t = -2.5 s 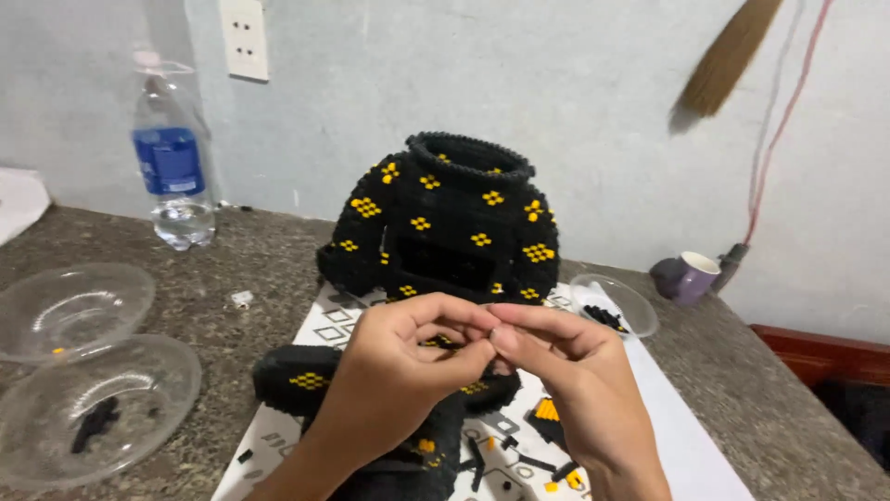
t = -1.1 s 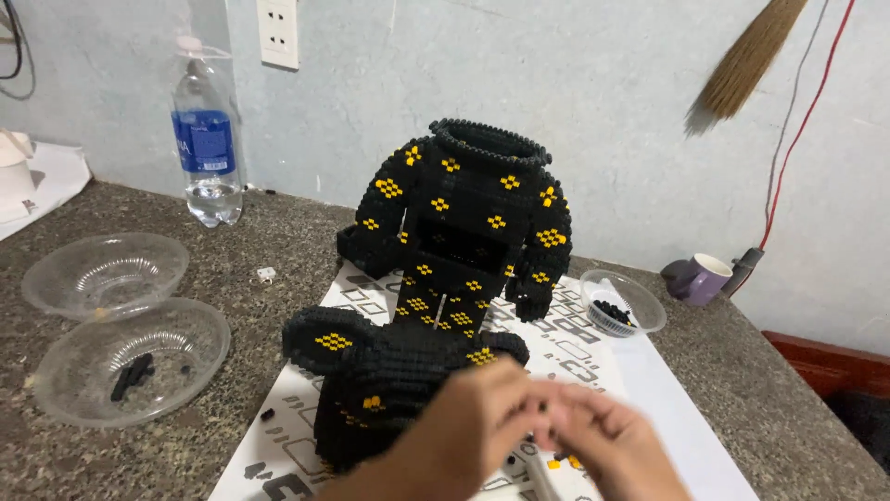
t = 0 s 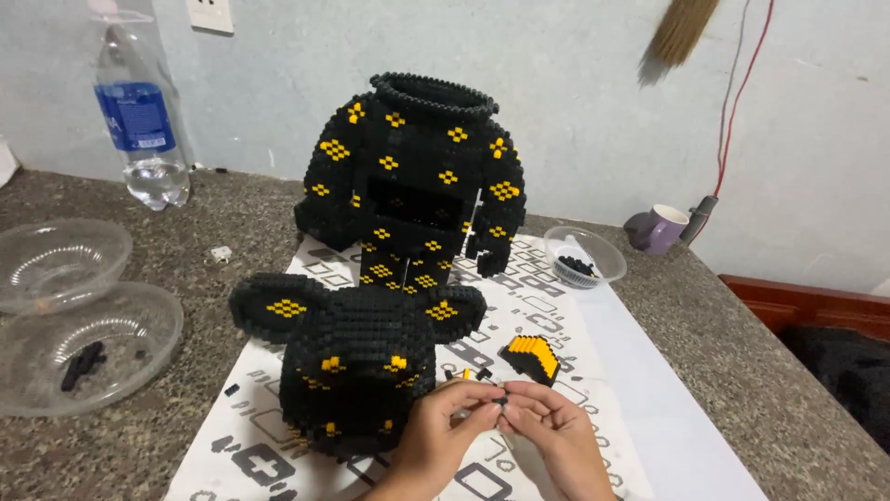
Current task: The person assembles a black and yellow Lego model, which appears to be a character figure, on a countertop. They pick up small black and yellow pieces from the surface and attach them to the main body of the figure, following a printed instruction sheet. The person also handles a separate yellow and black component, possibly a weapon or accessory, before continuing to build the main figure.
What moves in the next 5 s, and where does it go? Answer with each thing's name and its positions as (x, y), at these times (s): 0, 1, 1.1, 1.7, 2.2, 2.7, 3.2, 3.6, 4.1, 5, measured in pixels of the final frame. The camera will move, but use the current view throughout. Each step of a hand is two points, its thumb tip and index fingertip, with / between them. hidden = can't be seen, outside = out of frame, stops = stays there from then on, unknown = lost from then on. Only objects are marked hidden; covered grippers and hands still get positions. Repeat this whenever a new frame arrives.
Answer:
small black brick: (502, 402) (508, 391) (523, 394) (506, 424) (505, 426) (505, 427) (504, 429) (503, 430) (535, 421) hidden
left hand: (493, 408)/(502, 394) (494, 412)/(501, 381) (498, 432)/(500, 392) (478, 425)/(490, 412) (482, 427)/(495, 422) (471, 449)/(504, 422) (494, 422)/(507, 417) (475, 437)/(501, 418) (502, 451)/(512, 404) (394, 290)/(402, 276)
right hand: (506, 411)/(503, 388) (519, 408)/(510, 383) (530, 395)/(522, 383) (517, 425)/(509, 422) (514, 432)/(516, 396) (523, 433)/(518, 401) (518, 432)/(519, 409) (498, 438)/(513, 401) (538, 431)/(549, 390) (419, 330)/(422, 278)

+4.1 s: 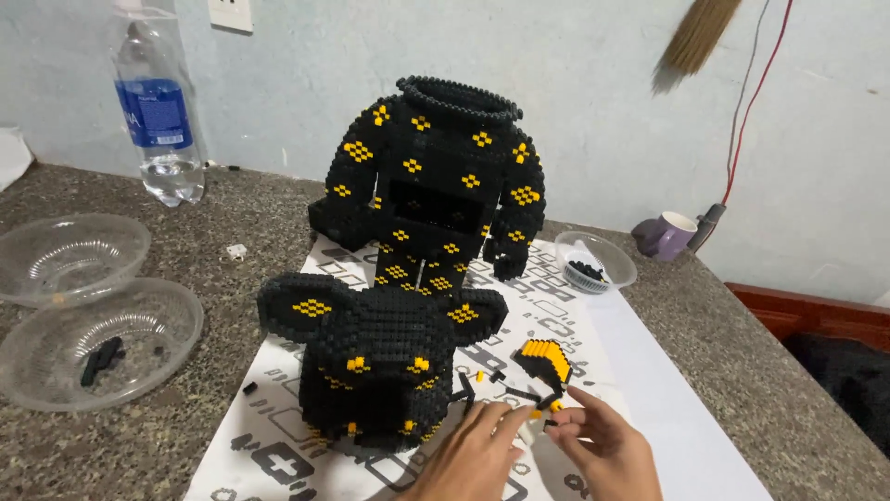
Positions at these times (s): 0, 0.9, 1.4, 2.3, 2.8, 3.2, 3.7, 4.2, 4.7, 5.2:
left hand: (518, 453)/(529, 406) (423, 291)/(431, 278) (432, 302)/(444, 287) (437, 300)/(449, 284) (438, 298)/(443, 277) (430, 297)/(449, 280) (433, 298)/(452, 279) (437, 297)/(448, 281) (445, 297)/(454, 286) (444, 295)/(452, 287)
right hand: (554, 434)/(564, 393) (445, 331)/(449, 280) (460, 306)/(453, 280) (461, 304)/(455, 281) (465, 301)/(455, 279) (461, 300)/(454, 277) (456, 303)/(451, 276) (462, 311)/(461, 274) stops

